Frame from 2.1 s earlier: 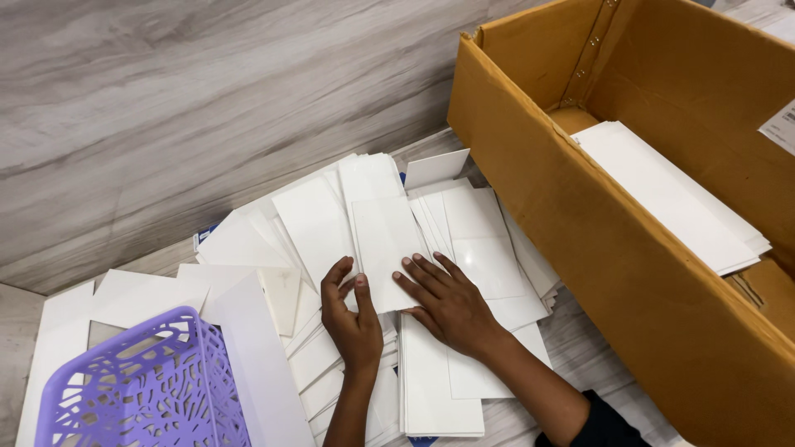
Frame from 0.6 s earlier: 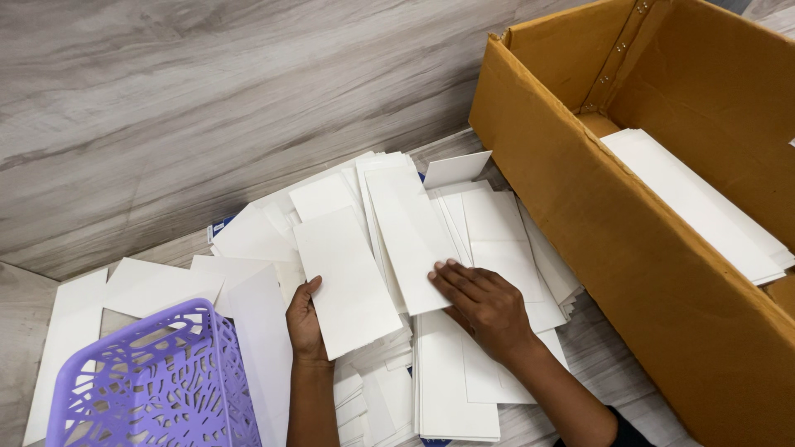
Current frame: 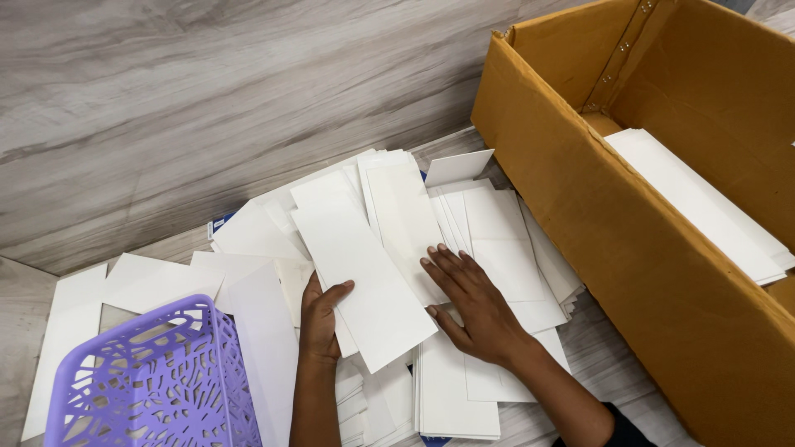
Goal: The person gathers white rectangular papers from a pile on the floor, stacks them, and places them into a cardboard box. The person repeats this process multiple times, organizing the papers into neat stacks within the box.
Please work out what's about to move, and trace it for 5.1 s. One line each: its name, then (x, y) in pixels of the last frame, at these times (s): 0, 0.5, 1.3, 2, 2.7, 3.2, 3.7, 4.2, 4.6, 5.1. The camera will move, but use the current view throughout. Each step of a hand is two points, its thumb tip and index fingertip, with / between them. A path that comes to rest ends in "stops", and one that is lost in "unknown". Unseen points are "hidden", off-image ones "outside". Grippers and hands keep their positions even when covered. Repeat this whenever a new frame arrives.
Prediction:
stack of white rectangular papers: (363, 286) (359, 282) (355, 284) (357, 281) (362, 280) (360, 281) (409, 238) (424, 234) (549, 163) outside
left hand: (349, 283)/(342, 258) (341, 284)/(341, 255) (333, 286)/(339, 263) (352, 274)/(344, 258) (343, 283)/(347, 263) (341, 267)/(342, 257) (417, 286)/(405, 260) (443, 290)/(423, 264) (579, 192)/(553, 162) (722, 81)/(687, 59)
right hand: (428, 314)/(420, 265) (467, 278)/(449, 248) (431, 311)/(435, 270) (414, 333)/(400, 297) (450, 293)/(442, 258) (420, 341)/(409, 296) (439, 307)/(451, 259) (440, 340)/(489, 254) (595, 301)/(668, 178) outside

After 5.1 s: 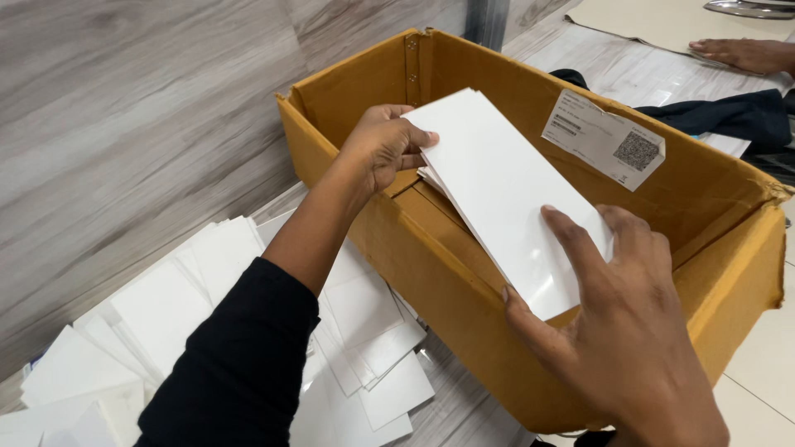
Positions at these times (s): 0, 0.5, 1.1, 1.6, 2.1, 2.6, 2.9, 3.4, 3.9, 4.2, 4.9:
stack of white rectangular papers: (509, 201) (529, 208) (519, 181) (510, 208) (494, 214) stops
stack of white rectangular papers: (366, 304) (366, 304) (366, 304) (366, 304) (366, 304) (338, 295) (333, 301) (273, 346) (277, 356) (282, 358) (293, 372)
left hand: (436, 130)/(419, 109) (469, 160)/(440, 127) (474, 147)/(437, 116) (483, 157)/(454, 133) (416, 214)/(420, 195) (263, 369)/(264, 351) (255, 371)/(257, 353) (252, 372)/(240, 352) (248, 375)/(234, 355) (247, 376)/(236, 357) (257, 378)/(230, 358)
right hand: (511, 294)/(551, 212) (549, 297)/(581, 226) (556, 305)/(563, 271) (558, 305)/(561, 270) (457, 345)/(451, 316) (306, 339)/(330, 291) (313, 342)/(327, 294) (291, 359)/(302, 322) (328, 338)/(343, 296) (349, 310)/(344, 294) (331, 344)/(366, 291)

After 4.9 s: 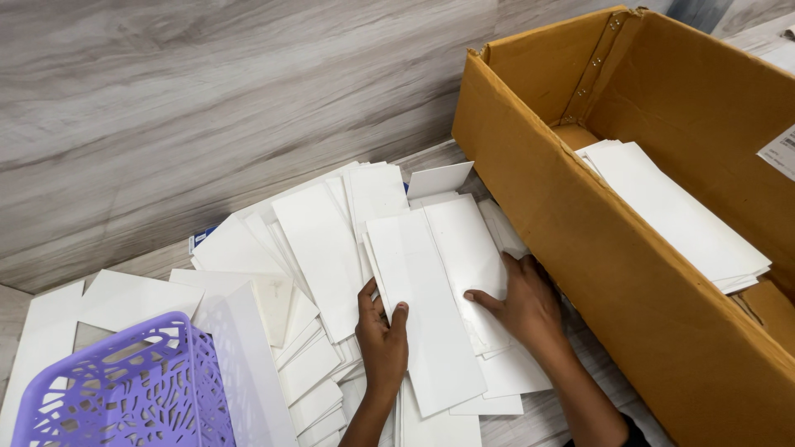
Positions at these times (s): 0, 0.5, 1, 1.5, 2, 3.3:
left hand: (403, 303)/(378, 279) (393, 303)/(372, 279) (393, 297)/(368, 280) (394, 300)/(366, 277) (387, 296)/(369, 279) (394, 298)/(366, 277)
right hand: (467, 296)/(509, 256) (491, 276)/(504, 268) (462, 289)/(463, 275) (464, 293)/(509, 254) (495, 267)/(488, 262) (464, 296)/(508, 251)

